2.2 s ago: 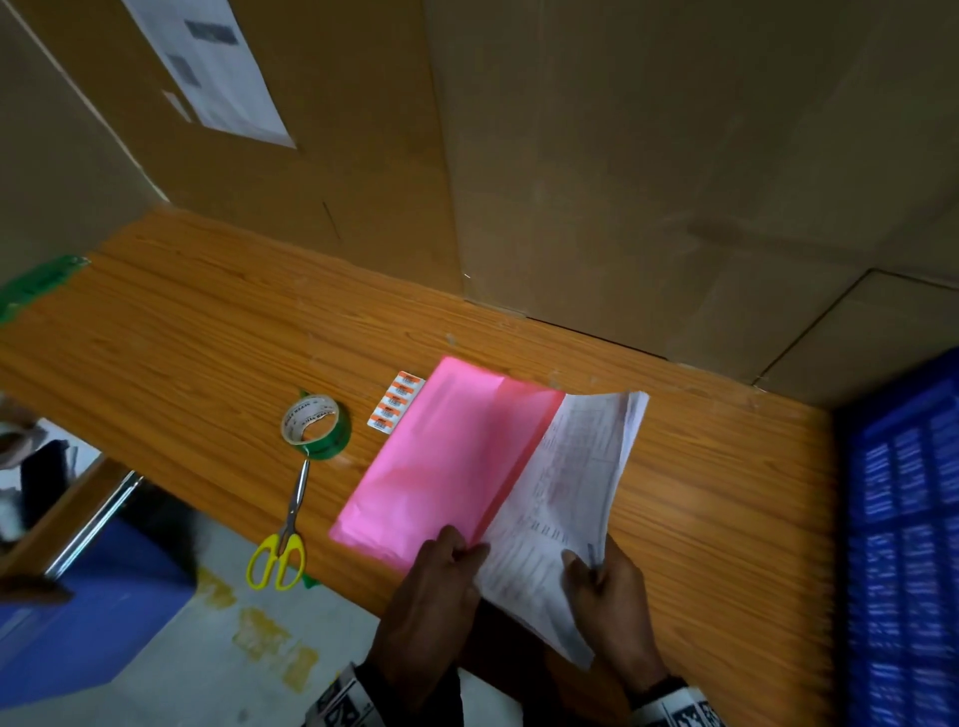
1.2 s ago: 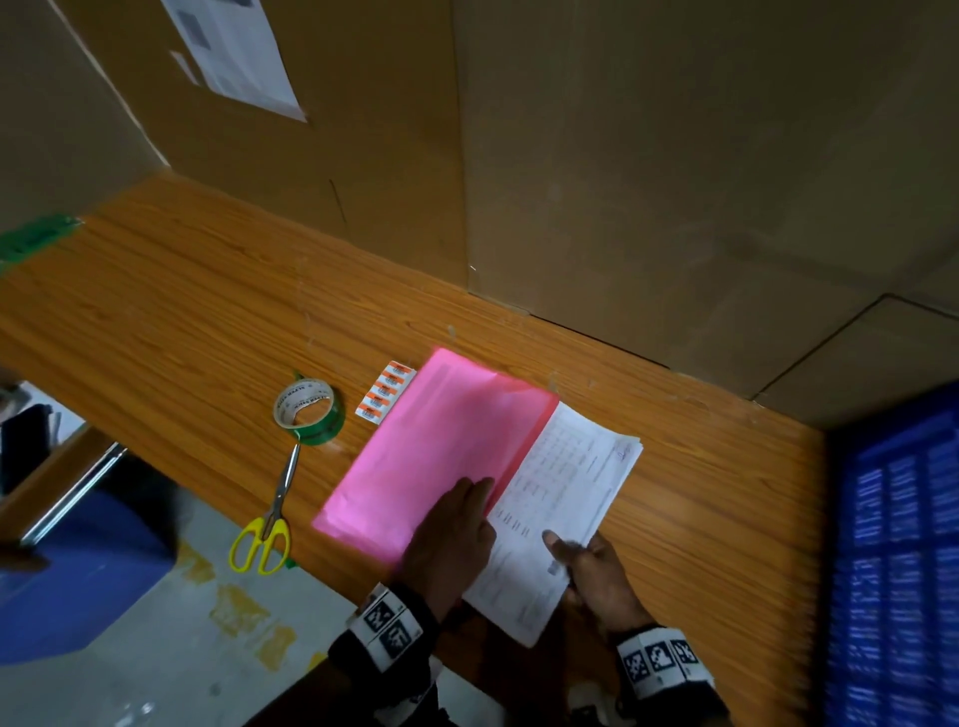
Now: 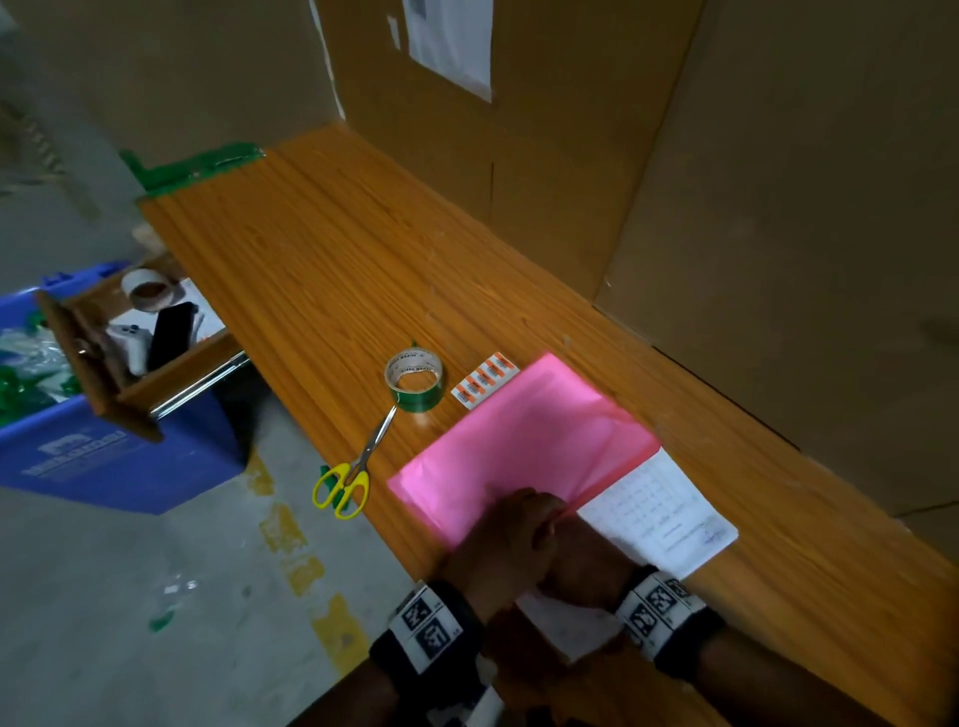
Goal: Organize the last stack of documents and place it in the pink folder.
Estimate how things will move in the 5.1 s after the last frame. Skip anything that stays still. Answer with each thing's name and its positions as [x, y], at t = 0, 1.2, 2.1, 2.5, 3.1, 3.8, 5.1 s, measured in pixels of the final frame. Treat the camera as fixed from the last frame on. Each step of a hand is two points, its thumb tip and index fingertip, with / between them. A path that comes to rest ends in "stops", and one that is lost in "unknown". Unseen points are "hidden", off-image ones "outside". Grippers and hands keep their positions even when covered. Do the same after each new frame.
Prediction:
pink zip folder: [517, 454] [527, 462] [524, 458] [516, 455] [517, 459] [524, 474] [539, 490]
stack of printed documents: [637, 525] [624, 553] [597, 551] [597, 551] [597, 551] [609, 535] [617, 537]
left hand: [554, 529]/[561, 505] [576, 528]/[613, 482] [562, 520]/[598, 481] [559, 510]/[597, 473] [556, 517]/[600, 477] [573, 527]/[608, 492] [603, 531]/[639, 508]
right hand: [523, 555]/[522, 535] [636, 565]/[641, 554] [608, 512]/[601, 500] [572, 468]/[583, 475] [575, 469]/[573, 458] [612, 539]/[619, 516] [579, 610]/[580, 592]

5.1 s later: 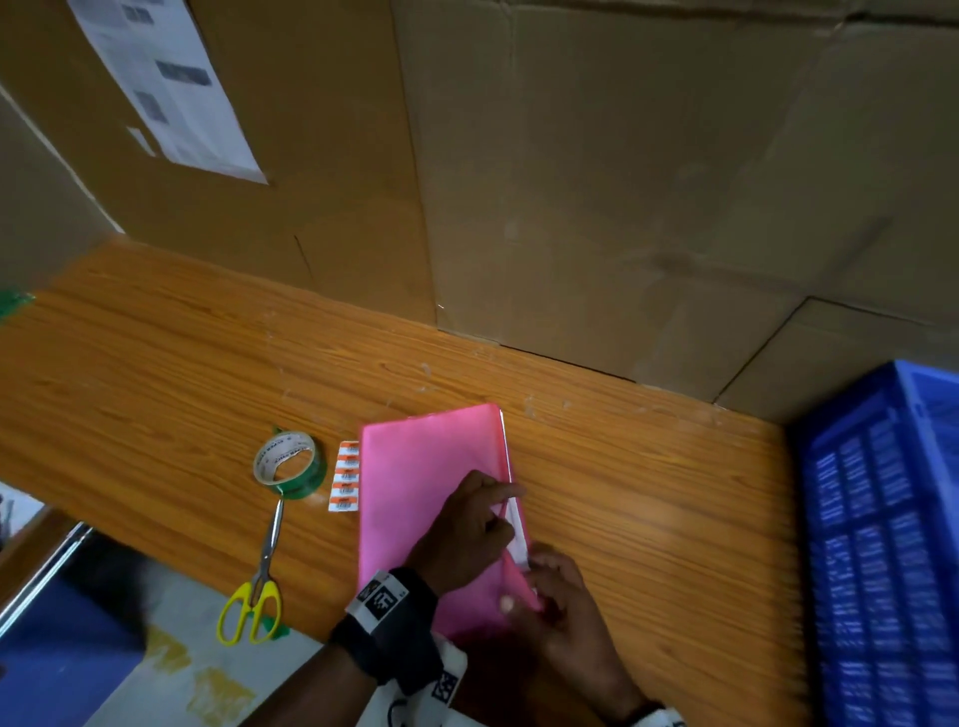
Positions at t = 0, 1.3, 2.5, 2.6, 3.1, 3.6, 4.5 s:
pink zip folder: [437, 514] [563, 531] [625, 537] [616, 560] [620, 525] [612, 538] [614, 537]
stack of printed documents: [515, 522] [598, 433] [632, 496] [620, 536] [633, 477] [629, 486] hidden
left hand: [503, 522]/[524, 488] [482, 427]/[480, 400] [472, 465]/[482, 461] [469, 498]/[478, 493] [472, 447]/[468, 438] [481, 449]/[476, 448] [627, 412]/[654, 388]
right hand: [506, 602]/[506, 586] [756, 568]/[724, 542] [817, 624]/[804, 613] [785, 638]/[789, 625] [850, 590]/[832, 577] [796, 593]/[801, 583] [708, 591]/[728, 611]

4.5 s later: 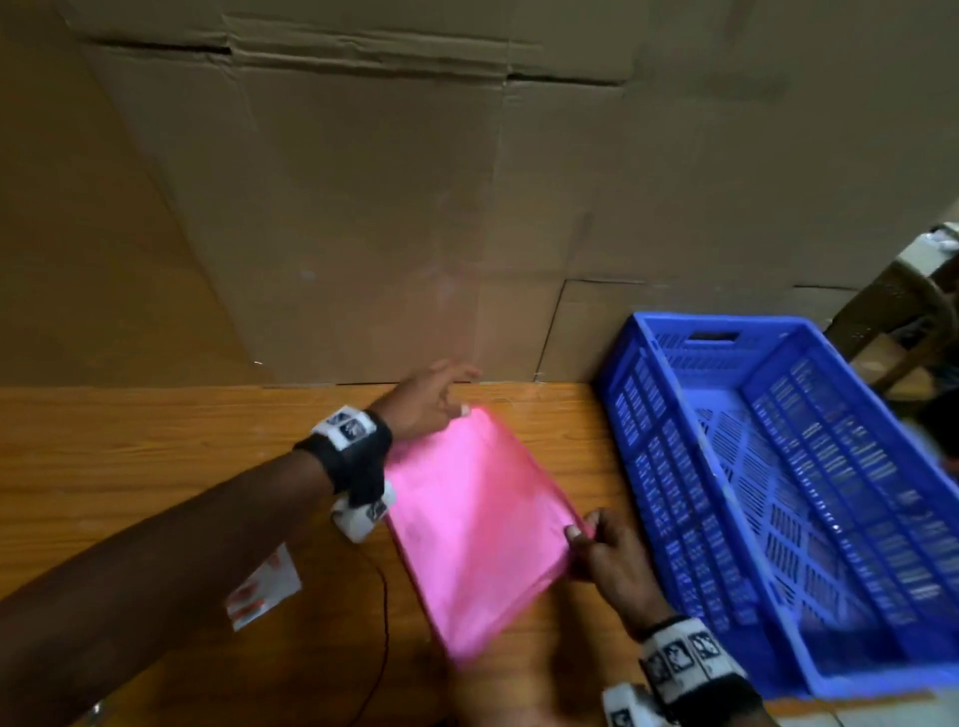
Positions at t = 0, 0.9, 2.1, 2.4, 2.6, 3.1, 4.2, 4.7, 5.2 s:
pink zip folder: [479, 525] [434, 526] [428, 523] [436, 548] [436, 548] [432, 543] [433, 525] [430, 523] [432, 543]
left hand: [459, 411]/[475, 384] [491, 677]/[495, 639] [482, 681]/[477, 667] outside/[439, 721] outside/[397, 719] outside/[372, 691] [547, 543]/[572, 506] [539, 543]/[570, 503] [400, 570]/[363, 532]
right hand: [564, 537]/[581, 546] [513, 659]/[504, 652] [514, 658]/[513, 653] [531, 546]/[538, 555] [554, 527]/[561, 538] [560, 544]/[565, 548] [555, 547]/[562, 550] [581, 525]/[580, 519] [559, 519]/[563, 513]

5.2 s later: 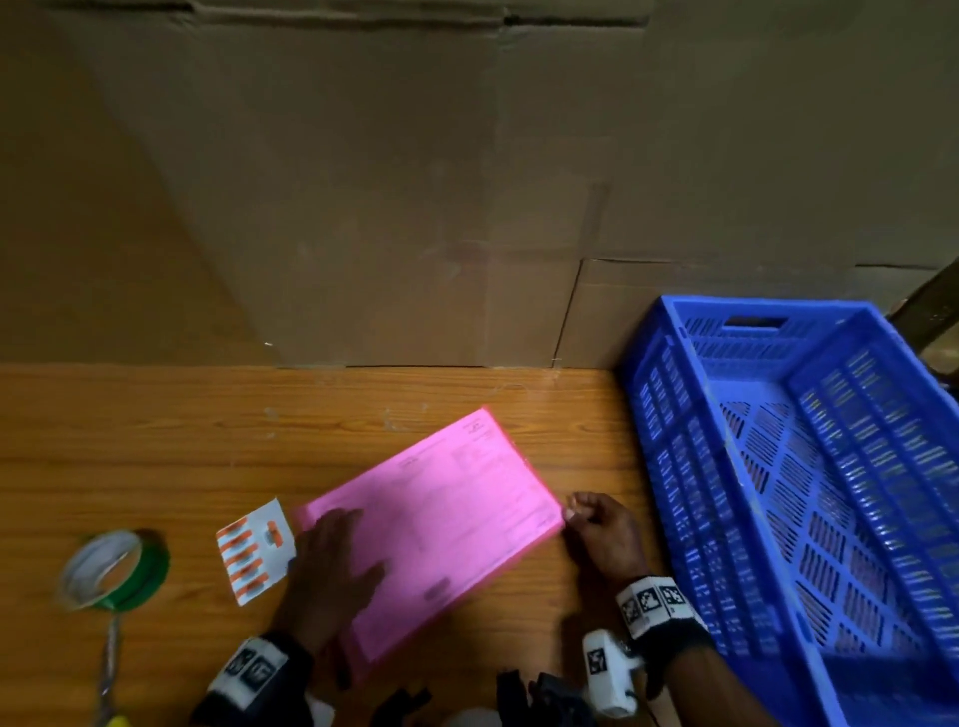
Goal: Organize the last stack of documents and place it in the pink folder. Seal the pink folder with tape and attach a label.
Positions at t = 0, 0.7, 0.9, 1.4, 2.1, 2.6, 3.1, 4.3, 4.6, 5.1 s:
pink zip folder: [432, 532] [465, 503] [464, 499] [458, 499] [441, 497] stops
green tape roll: [114, 570] [114, 570] [114, 570] [114, 570] [87, 547] [389, 537] [485, 602] [524, 593] [501, 597] [465, 597]
left hand: [391, 563]/[359, 520] [381, 549]/[358, 488] [379, 534]/[363, 478] [227, 574]/[224, 555] [55, 565]/[56, 548] [358, 534]/[360, 499] [450, 568]/[454, 561] [442, 553]/[443, 564] [419, 558]/[419, 565] [384, 527]/[381, 536]
right hand: [564, 515]/[569, 509] [580, 552]/[590, 546] [575, 571]/[573, 555] [568, 550]/[565, 538] [512, 535]/[504, 517] [405, 571]/[398, 535] [494, 618]/[509, 616] [520, 574]/[541, 572] [496, 582]/[521, 597] [453, 609]/[464, 603]

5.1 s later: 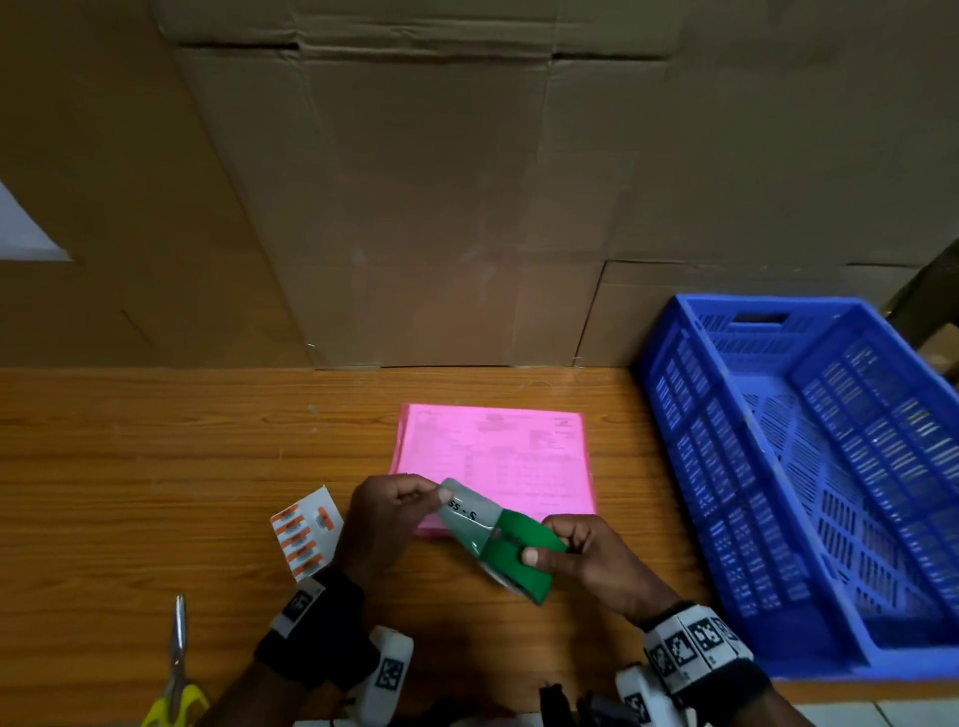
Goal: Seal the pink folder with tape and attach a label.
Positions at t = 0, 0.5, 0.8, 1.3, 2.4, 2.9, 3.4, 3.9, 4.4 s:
green tape roll: [521, 556] [568, 573] [606, 587] [600, 545] [629, 530] [620, 531] [614, 530] [609, 526] [604, 527]
left hand: [447, 493]/[445, 500] [426, 482]/[426, 495] [402, 470]/[404, 484] [365, 462]/[371, 482] [383, 510]/[374, 508] [378, 514]/[374, 514] [380, 514]/[374, 517] [381, 512]/[380, 517] [381, 514]/[361, 496]
right hand: [519, 556]/[523, 558] [570, 552]/[565, 564] [558, 561]/[589, 580] [610, 520]/[584, 525] [599, 503]/[639, 500] [593, 503]/[633, 499] [590, 501]/[628, 493] [596, 500]/[620, 480] [588, 515]/[617, 487]

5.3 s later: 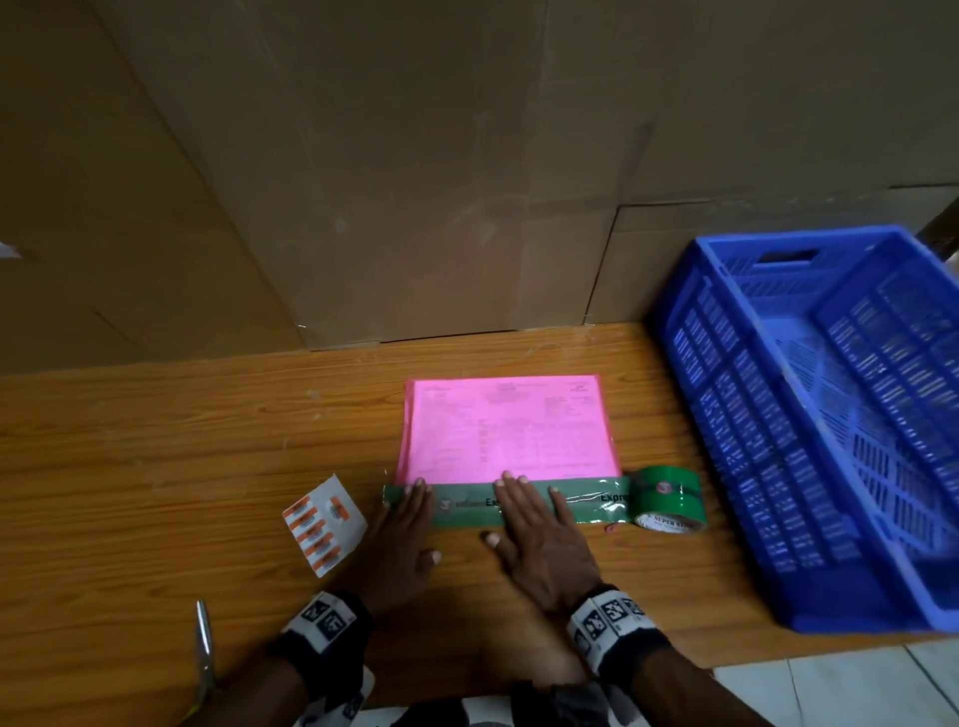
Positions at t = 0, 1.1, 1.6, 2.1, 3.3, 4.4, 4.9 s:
pink zip folder: [506, 439] [507, 435] [496, 430] [499, 414] [499, 409] [494, 404] [492, 404]
green tape roll: [667, 499] [668, 491] [674, 493] [673, 483] [657, 443] stops
left hand: [436, 565]/[427, 510] [585, 495]/[598, 456] [631, 500]/[627, 477] [635, 487]/[613, 468] [630, 457]/[601, 452] [626, 448]/[596, 443] [626, 448]/[592, 436]
right hand: [491, 534]/[500, 485] [656, 482]/[696, 448] [667, 485]/[690, 467] [663, 480]/[690, 458] [635, 514]/[619, 507] [594, 481]/[595, 476] [586, 473]/[590, 479]

